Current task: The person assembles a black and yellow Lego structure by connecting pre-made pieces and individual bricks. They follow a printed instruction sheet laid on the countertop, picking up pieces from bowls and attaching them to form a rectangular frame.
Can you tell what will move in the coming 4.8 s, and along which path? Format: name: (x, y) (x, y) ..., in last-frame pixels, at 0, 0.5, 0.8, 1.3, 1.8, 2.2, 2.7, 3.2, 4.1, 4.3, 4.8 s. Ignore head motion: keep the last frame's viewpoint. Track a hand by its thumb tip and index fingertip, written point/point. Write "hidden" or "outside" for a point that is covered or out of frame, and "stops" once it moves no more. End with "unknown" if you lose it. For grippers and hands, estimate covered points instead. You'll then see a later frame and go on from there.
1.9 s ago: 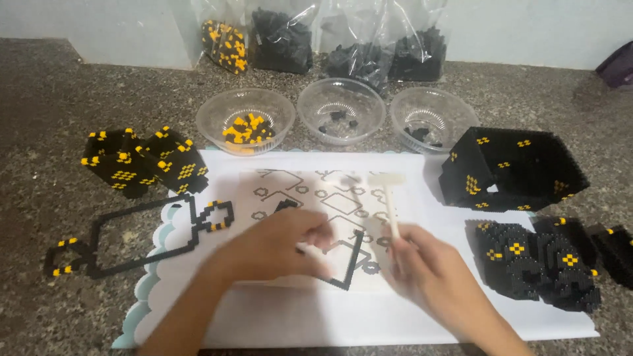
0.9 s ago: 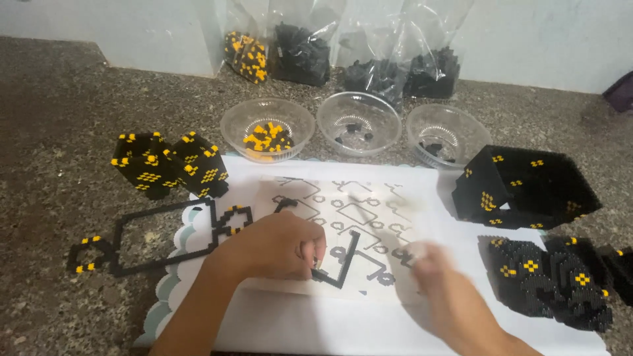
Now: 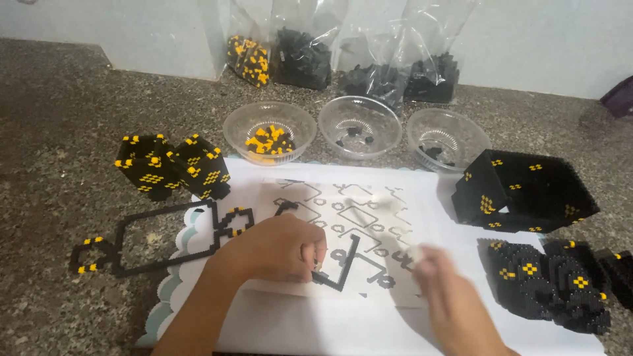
black U-shaped brick frame: (316, 278) (317, 279) (316, 281) (316, 280) (321, 289) (325, 295) (324, 296) (302, 220) (344, 203) (318, 187) (306, 181)
small white plastic mallet: (405, 237) (389, 245) (391, 241) (370, 263) (401, 234) (375, 252) (378, 252) (399, 196) (427, 195) (406, 208) (320, 242)
left hand: (295, 262)/(311, 269) (297, 269)/(309, 269) (297, 269)/(308, 270) (298, 273)/(308, 271) (310, 293)/(312, 281) (309, 298)/(314, 286) (309, 298)/(315, 286) (303, 212)/(279, 205) (334, 204)/(316, 198) (308, 187)/(291, 176) (301, 188)/(274, 182)
right hand: (424, 271)/(414, 259) (412, 273)/(402, 286) (410, 273)/(405, 283) (400, 288)/(392, 310) (426, 264)/(406, 283) (409, 283)/(404, 290) (400, 283)/(394, 290) (419, 216)/(403, 233) (418, 226)/(406, 234) (415, 227)/(403, 238) (357, 280)/(332, 248)

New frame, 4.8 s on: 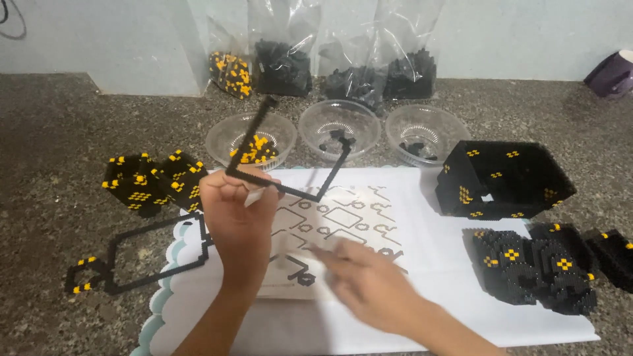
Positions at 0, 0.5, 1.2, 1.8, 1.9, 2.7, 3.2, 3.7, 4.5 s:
black U-shaped brick frame: (274, 185) (304, 188) (361, 249) (349, 240) (349, 239) (352, 216) (328, 172) (326, 169) (327, 198)
small white plastic mallet: (297, 242) (277, 240) (250, 237) stops
left hand: (272, 191)/(243, 188) (296, 207)/(289, 195) (349, 244)/(356, 231) (315, 205)/(308, 192) (312, 206)/(308, 193) (312, 211)/(313, 204) (293, 183)/(289, 175) (292, 182)/(289, 173) (292, 186)/(291, 179)
right hand: (338, 277)/(312, 248) (316, 255)/(300, 241) (386, 237)/(387, 236) (392, 233)/(387, 227) (392, 230)/(388, 228) (403, 210)/(395, 204) (421, 118)/(409, 124) (413, 132)/(405, 139) (394, 134)/(393, 131)

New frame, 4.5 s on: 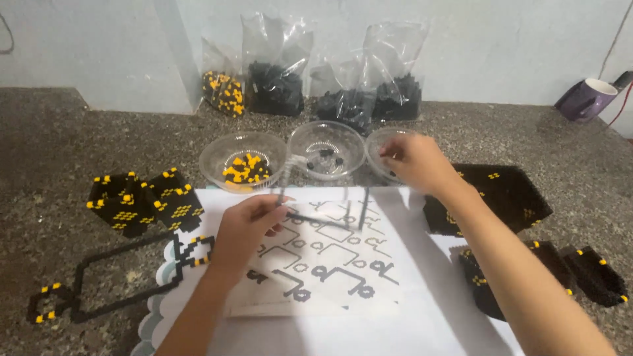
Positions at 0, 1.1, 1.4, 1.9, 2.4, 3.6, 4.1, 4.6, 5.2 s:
black U-shaped brick frame: (321, 222) (335, 272) (333, 273) (331, 277) (325, 278) (329, 280) (326, 283) stops
small black brick: (387, 155) (352, 237) (342, 232) (341, 230) (343, 225) (352, 229) stops
left hand: (288, 211)/(286, 203) (346, 243)/(349, 237) (336, 232)/(342, 229) (338, 235)/(341, 228) (337, 229)/(342, 224) (346, 228)/(354, 224) stops
right hand: (385, 160)/(384, 156) (349, 250)/(359, 233) (361, 233)/(372, 218) (357, 237)/(360, 224) (359, 237)/(355, 225) (360, 239)/(351, 224) stops

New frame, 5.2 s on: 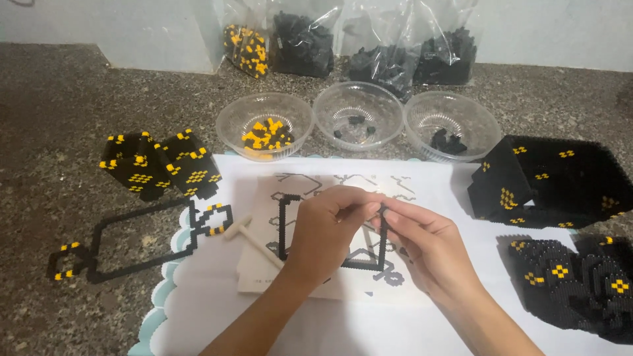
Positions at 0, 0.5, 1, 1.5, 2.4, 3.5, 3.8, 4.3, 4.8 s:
black U-shaped brick frame: (346, 264) (344, 267) (341, 266) (344, 267) (347, 263) (323, 294) (320, 285) (313, 278) (313, 278)
small white plastic mallet: (255, 244) (255, 244) (255, 244) (255, 244) (255, 244) (367, 200) (351, 208) (364, 225) (386, 213)
small black brick: (382, 209) (381, 210) (379, 211) (379, 212) (394, 212) (358, 241) (364, 240) (362, 232) (362, 232)
left hand: (372, 205)/(386, 202) (375, 201)/(375, 198) (371, 202)/(376, 197) (372, 203)/(377, 198) (272, 232)/(284, 224) (362, 219)/(362, 211) (359, 215)/(354, 212) (339, 218)/(333, 217) (338, 206)/(340, 204)
right hand: (388, 217)/(375, 200) (384, 216)/(378, 198) (382, 218)/(378, 200) (386, 222)/(383, 200) (406, 220)/(399, 207) (370, 259)/(366, 234) (357, 262)/(370, 218) (395, 218)/(387, 208) (394, 221)/(376, 224)

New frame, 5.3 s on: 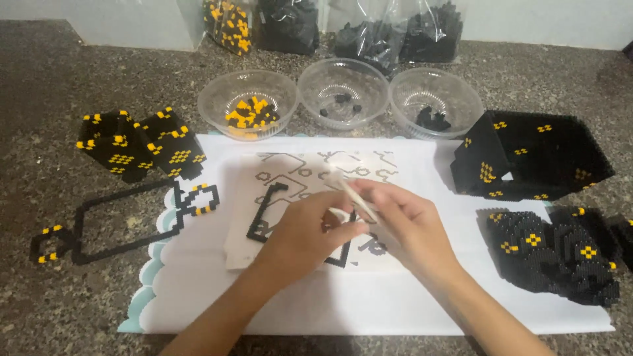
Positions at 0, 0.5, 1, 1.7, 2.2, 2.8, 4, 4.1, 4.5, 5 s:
black U-shaped brick frame: (330, 260) (302, 253) (320, 254) (326, 254) (326, 255) (327, 255) (331, 255) stops
small white plastic mallet: (358, 199) (317, 161) (343, 185) (354, 189) (347, 191) (349, 194) (348, 196) (351, 186) (346, 190) (350, 199)
left hand: (365, 230)/(349, 215) (306, 181)/(313, 168) (326, 201)/(324, 191) (331, 209)/(331, 195) (326, 209)/(327, 191) (325, 214)/(329, 194) (327, 214)/(327, 197) (326, 212)/(325, 191) (326, 213)/(325, 201) (328, 214)/(327, 200)
right hand: (371, 201)/(355, 187) (340, 233)/(349, 200) (350, 225)/(368, 185) stops

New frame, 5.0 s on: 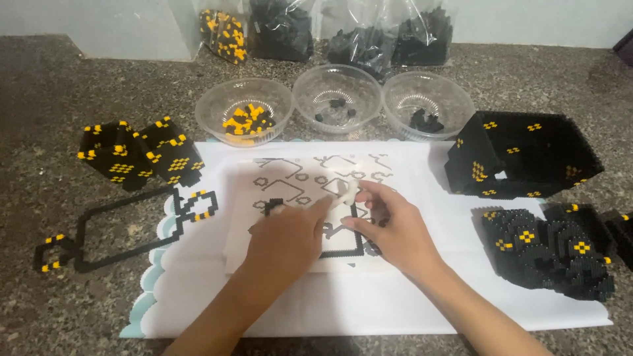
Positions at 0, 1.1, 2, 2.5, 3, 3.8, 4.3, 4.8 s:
black U-shaped brick frame: (328, 254) (358, 268) (348, 230) (348, 231) (351, 232) (350, 237) (355, 237) (349, 239)
small white plastic mallet: (341, 199) (278, 174) hidden hidden hidden hidden hidden hidden
small black brick: hidden (386, 220) (388, 175) (388, 176) (392, 176) (395, 180) (396, 180) (389, 182)
left hand: (322, 214)/(322, 201) (258, 188)/(260, 167) (301, 179)/(300, 172) (303, 179)/(304, 174) (302, 179)/(305, 174) (306, 178)/(305, 175) (312, 181)/(309, 175) (307, 184)/(313, 173)
right hand: (346, 223)/(360, 188) (383, 203)/(383, 174) (398, 183)/(395, 165) (399, 184)/(396, 168) (399, 183)/(393, 171) (396, 190)/(389, 177) (390, 192)/(393, 179) (386, 188)/(387, 177)

